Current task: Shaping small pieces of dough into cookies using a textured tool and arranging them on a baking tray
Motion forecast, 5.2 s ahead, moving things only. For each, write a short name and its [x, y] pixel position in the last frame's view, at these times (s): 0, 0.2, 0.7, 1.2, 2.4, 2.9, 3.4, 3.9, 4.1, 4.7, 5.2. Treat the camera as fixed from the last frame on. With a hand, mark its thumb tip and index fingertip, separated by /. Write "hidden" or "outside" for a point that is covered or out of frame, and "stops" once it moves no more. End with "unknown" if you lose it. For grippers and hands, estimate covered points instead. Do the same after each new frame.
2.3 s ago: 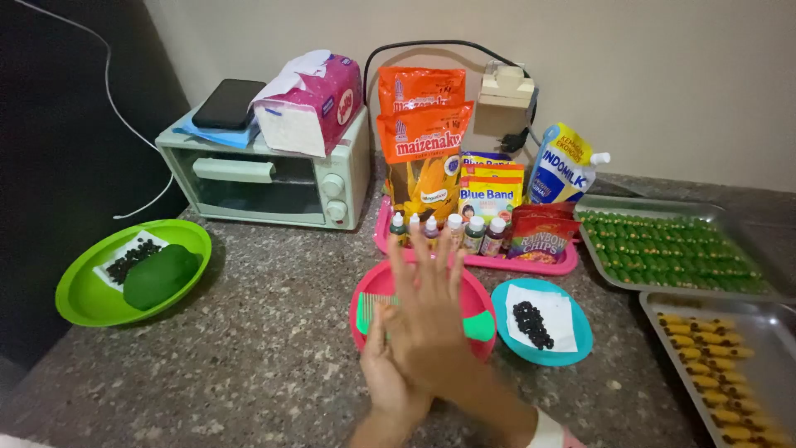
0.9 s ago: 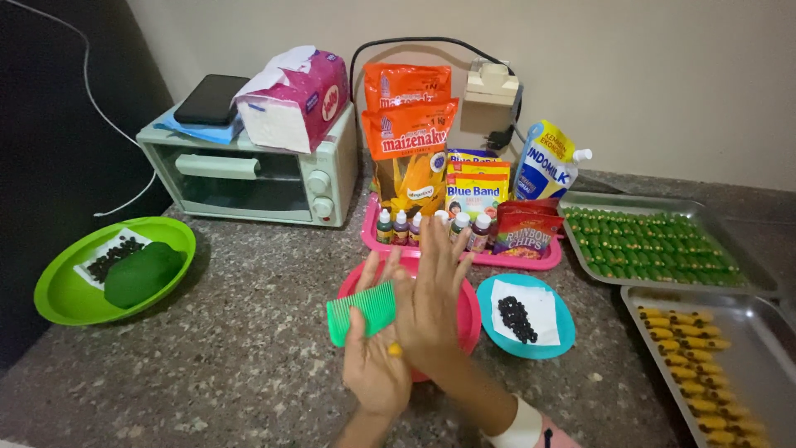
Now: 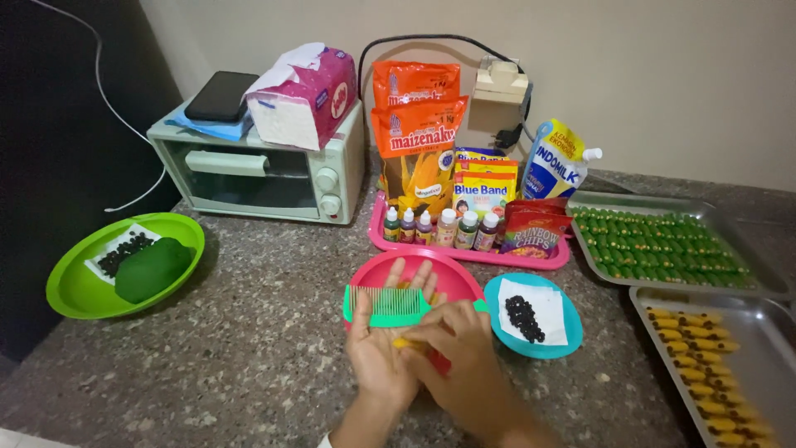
green plastic comb: [408, 307] [399, 305] [388, 313] [409, 316] [444, 334] [445, 335] [462, 320] [463, 331] [466, 333] [471, 347] [475, 346]
small yellow dough piece: [400, 342] [397, 318] hidden hidden [429, 311] [429, 312] [449, 297] [453, 309] [457, 311] [469, 321] [470, 321]
left hand: [359, 291]/[403, 262] [368, 289]/[412, 263] [388, 302]/[430, 276] [404, 300]/[452, 280] [409, 296]/[446, 285] [408, 298]/[446, 286] [432, 284]/[469, 276] [437, 292]/[474, 288] [440, 294]/[477, 291] [452, 304]/[490, 298] [453, 303]/[490, 301]
right hand: [406, 350]/[404, 338] [399, 321]/[397, 311] [403, 284]/[399, 245] [424, 266]/[417, 227] [544, 308]/[538, 301] [551, 333]/[548, 341] [554, 334]/[542, 342] [552, 329]/[550, 332] [541, 312]/[546, 320] [483, 334]/[488, 338] [485, 327]/[483, 323]

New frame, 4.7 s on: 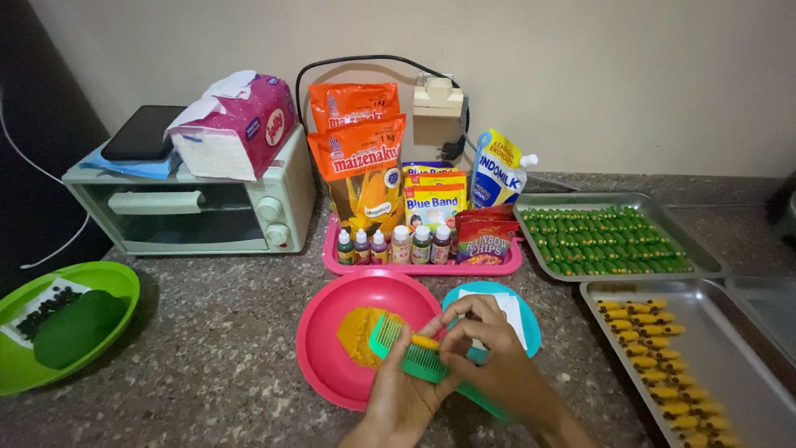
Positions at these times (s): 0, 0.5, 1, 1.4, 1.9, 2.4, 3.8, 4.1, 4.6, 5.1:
green plastic comb: [432, 367] [436, 365] [433, 361] [436, 365] [445, 374] [444, 375] [451, 384] [452, 388] [440, 384] [439, 385]
small yellow dough piece: [425, 342] [428, 342] [421, 338] [423, 341] [434, 350] [434, 352] [443, 354] [454, 352] [692, 310] [690, 343]
left hand: [409, 326]/[447, 314] [409, 325]/[448, 316] [401, 321]/[440, 315] [404, 323]/[444, 320] [414, 333]/[452, 328] [415, 337]/[451, 331] [417, 330]/[468, 331] [416, 334]/[459, 342] stops
right hand: [439, 354]/[444, 359] [441, 347]/[439, 343] [508, 335]/[503, 331] [517, 339]/[507, 348] [452, 343]/[450, 343] [451, 353]/[439, 347] [439, 356]/[433, 351] [456, 356]/[453, 353] [686, 306]/[693, 308] [693, 333]/[710, 337]

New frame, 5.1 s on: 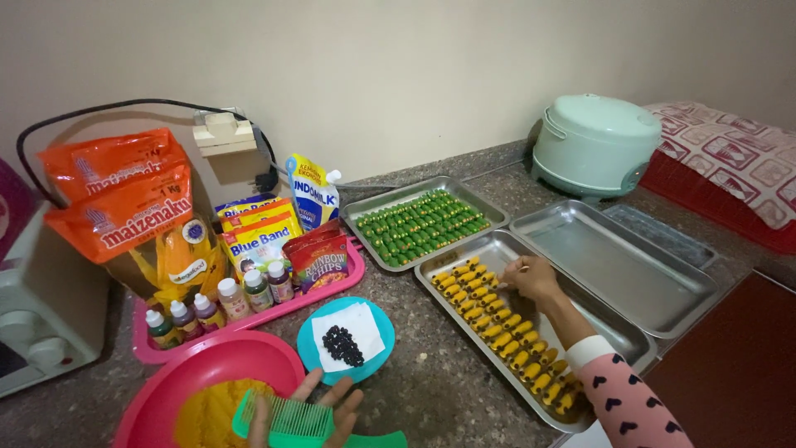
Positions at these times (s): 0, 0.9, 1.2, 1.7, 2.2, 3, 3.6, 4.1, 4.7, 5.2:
green plastic comb: [313, 428] [195, 409] [120, 420] [134, 418] [140, 412] [141, 414] [156, 417] stops
left hand: [259, 390]/[321, 375] [99, 403]/[178, 354] outside/[86, 377] [29, 447]/[92, 377] [44, 441]/[96, 373] [43, 444]/[97, 374] [74, 434]/[129, 369] [64, 434]/[120, 375] stops
right hand: [500, 275]/[509, 274] [415, 272]/[409, 267] [270, 390]/[254, 380] [221, 432]/[201, 388] [215, 426]/[209, 393] [256, 428]/[242, 421] outside/[157, 447] [251, 423]/[234, 428] [281, 428]/[280, 414] [273, 420]/[269, 425]

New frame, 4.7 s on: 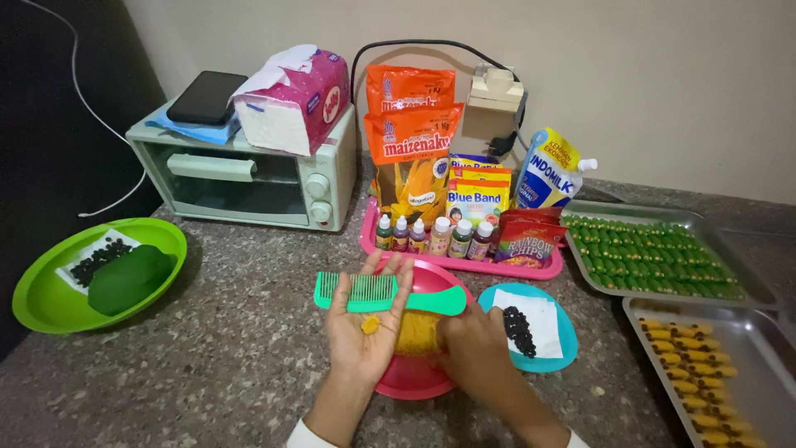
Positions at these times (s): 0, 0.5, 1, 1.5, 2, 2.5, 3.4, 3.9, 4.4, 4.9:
green plastic comb: [388, 295] [388, 294] [386, 295] [391, 297] [379, 289] [381, 294] [385, 293] [385, 295] [365, 293] [364, 293]
left hand: [344, 272]/[378, 252] [342, 273]/[375, 250] [341, 273]/[374, 251] [357, 274]/[395, 259] [341, 269]/[367, 249] [346, 271]/[369, 252] [348, 272]/[374, 252] [349, 271]/[378, 254] [380, 284]/[420, 263] [348, 276]/[384, 250]
right hand: [445, 359]/[450, 348] [446, 349]/[443, 351] [437, 358]/[437, 354] [379, 324]/[382, 329] [434, 338]/[409, 322] [440, 338]/[431, 326] [457, 359]/[422, 340] [408, 345]/[380, 323] [380, 284]/[361, 249] [364, 293]/[356, 237]

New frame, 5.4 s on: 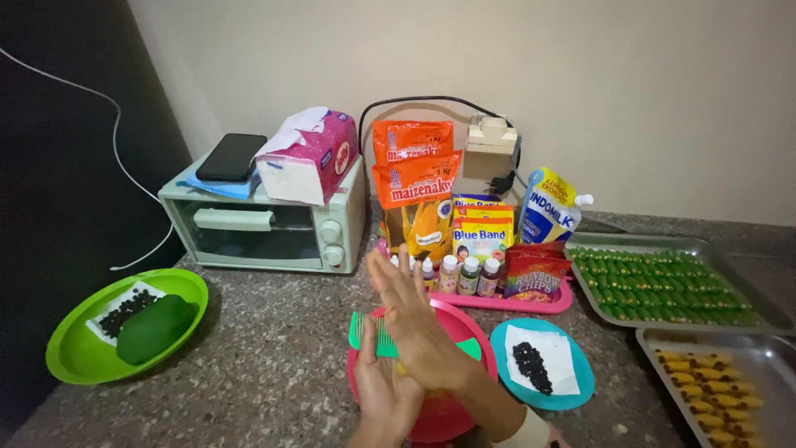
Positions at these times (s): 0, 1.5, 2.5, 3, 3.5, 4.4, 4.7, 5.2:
green plastic comb: [379, 337] [367, 336] [376, 350] [389, 352] [409, 347] [381, 334] [401, 340] [401, 355]
small yellow dough piece: [402, 370] hidden hidden [409, 364] [410, 382] [383, 369] [400, 362] [419, 360]
left hand: [366, 319]/[400, 291] [341, 327]/[361, 285] [381, 353]/[376, 302] [394, 356]/[396, 315] [360, 333]/[395, 301] [326, 326]/[366, 290] [350, 327]/[396, 293] [388, 339]/[431, 308]
right hand: [374, 317]/[364, 261] [393, 326]/[393, 279] [411, 309]/[422, 269] [420, 299]/[436, 263] [429, 302]/[441, 265] [409, 364]/[411, 355] [403, 367]/[398, 358] [404, 327]/[400, 284]

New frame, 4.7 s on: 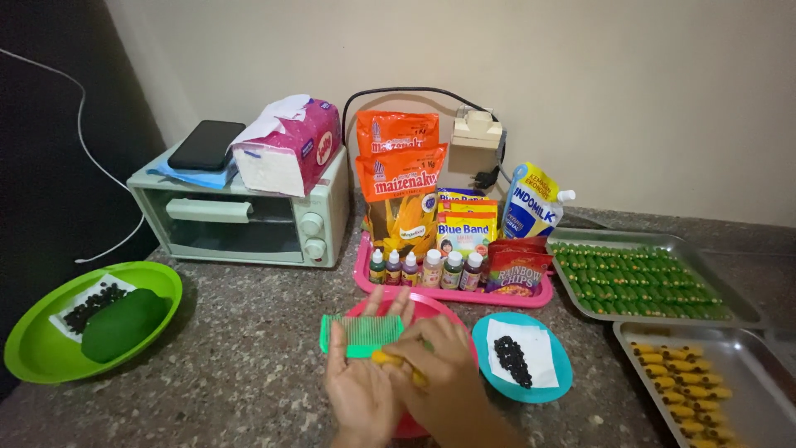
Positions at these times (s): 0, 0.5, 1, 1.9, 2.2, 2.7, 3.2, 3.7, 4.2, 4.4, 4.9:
green plastic comb: [387, 335] [387, 350] [420, 360] [436, 367] [441, 371] [463, 382] [464, 379] [467, 381] [467, 384] [461, 382] [457, 380]
small yellow dough piece: [386, 357] [405, 355] [423, 353] [417, 342] [421, 348] [442, 357] [443, 352] stops
left hand: [335, 322]/[382, 287] [374, 334]/[418, 302] [405, 338]/[440, 305] [399, 330]/[433, 317] [402, 334]/[436, 323] [426, 340]/[463, 334] [427, 336]/[466, 333] [433, 338]/[469, 334] [435, 339]/[469, 334] [432, 341]/[464, 333] [431, 341]/[461, 333]
right hand: [389, 363]/[384, 354] [391, 322]/[387, 277] [431, 293]/[422, 256] [480, 303]/[473, 305] [540, 339]/[529, 337] [520, 337]/[508, 332] [516, 341]/[512, 341] [498, 339]/[490, 336] [471, 355]/[457, 346] [468, 359]/[456, 342] [461, 363]/[456, 346]

